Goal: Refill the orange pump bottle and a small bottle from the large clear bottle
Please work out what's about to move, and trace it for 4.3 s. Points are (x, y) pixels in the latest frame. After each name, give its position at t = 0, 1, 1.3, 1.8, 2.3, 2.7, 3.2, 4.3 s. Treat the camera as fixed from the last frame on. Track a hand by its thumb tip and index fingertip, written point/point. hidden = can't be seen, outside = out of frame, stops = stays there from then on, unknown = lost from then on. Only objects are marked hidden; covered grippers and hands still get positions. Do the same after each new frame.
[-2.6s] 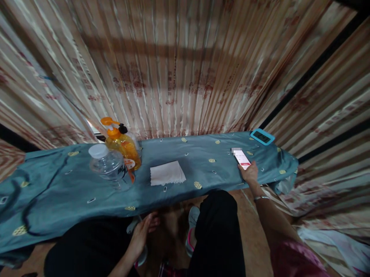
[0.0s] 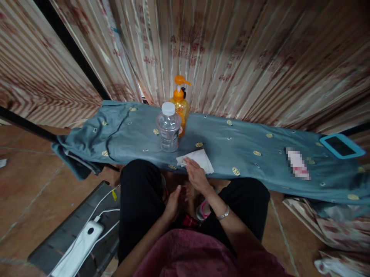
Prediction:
white paper tissue: (197, 161) (205, 195) (208, 151) (204, 148) (206, 150) (201, 157) (208, 128) (205, 150)
left hand: (179, 183)/(187, 186) (199, 182)/(194, 184) (196, 146)/(189, 136) (205, 151)/(203, 142) (203, 157)/(198, 142) (198, 188)/(201, 169) (194, 183)/(198, 169) (195, 148)/(193, 138)
right hand: (183, 167)/(181, 162) (217, 185)/(214, 185) (218, 144)/(221, 140) (199, 148)/(200, 139) (207, 147)/(214, 138) (210, 153)/(211, 151) (202, 133)/(204, 130) (217, 147)/(222, 140)

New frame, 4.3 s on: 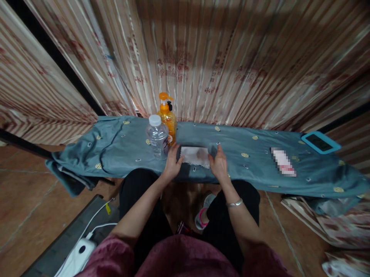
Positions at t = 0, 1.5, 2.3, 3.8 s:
left hand: (185, 155)/(182, 145) (182, 188)/(179, 173) (171, 178)/(165, 167) (167, 144)/(151, 129)
right hand: (206, 152)/(210, 146) (198, 156)/(201, 148) (203, 167)/(207, 158) (147, 128)/(159, 126)

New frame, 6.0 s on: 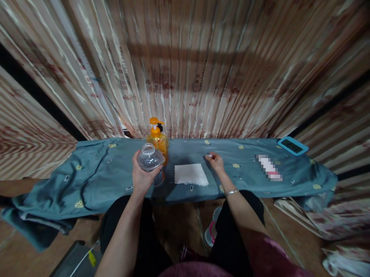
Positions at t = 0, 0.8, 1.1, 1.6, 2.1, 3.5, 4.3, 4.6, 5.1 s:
orange soap bottle: (158, 145) (158, 145) (157, 145) (178, 147) (191, 162) stops
orange pump head with tube: (155, 129) (155, 129) (153, 132) (184, 124) (197, 143) (194, 147) stops
left hand: (161, 165)/(141, 150) (162, 167)/(130, 151) (162, 167)/(131, 151) (165, 171)/(128, 153) (191, 182)/(171, 158) (198, 165)/(188, 151) stops

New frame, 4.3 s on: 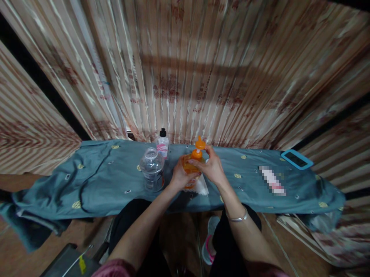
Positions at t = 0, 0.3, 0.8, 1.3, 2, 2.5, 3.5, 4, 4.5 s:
orange pump head with tube: (197, 153) (198, 152) (197, 153) (197, 152) (209, 132) (221, 123) (254, 128) (302, 159) hidden
right hand: (190, 159)/(197, 148) (192, 156)/(194, 150) (190, 159)/(200, 152) (194, 158)/(194, 152) (202, 140)/(205, 136) (214, 131)/(216, 127) (247, 132)/(250, 127) (302, 153)/(292, 158) unknown

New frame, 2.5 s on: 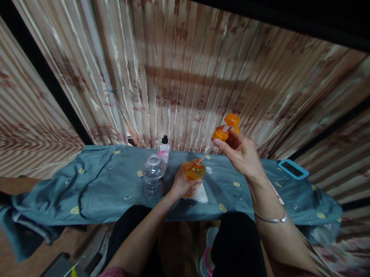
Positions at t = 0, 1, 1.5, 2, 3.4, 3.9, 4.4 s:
orange pump head with tube: (221, 134) (252, 140) (298, 170) hidden (243, 190) (244, 188) (244, 188)
right hand: (215, 141)/(218, 137) (245, 143)/(248, 138) (298, 164)/(289, 168) unknown

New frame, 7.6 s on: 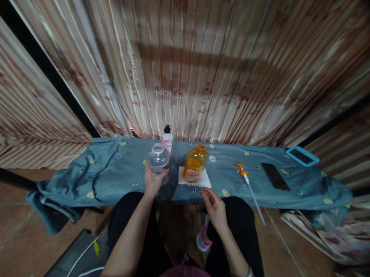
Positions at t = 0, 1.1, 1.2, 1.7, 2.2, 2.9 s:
large clear plastic bottle: (158, 162) (165, 172) (164, 171) (165, 166) (174, 181) (198, 202)
left hand: (168, 169)/(154, 160) (173, 179)/(160, 167) (173, 179)/(160, 167) (173, 173)/(161, 164) (185, 193)/(175, 179) (212, 222)/(206, 202)
right hand: (202, 193)/(201, 189) (191, 209)/(189, 205) (191, 209)/(189, 205) (194, 203)/(192, 200) (193, 195)/(187, 188) (215, 214)/(197, 209)

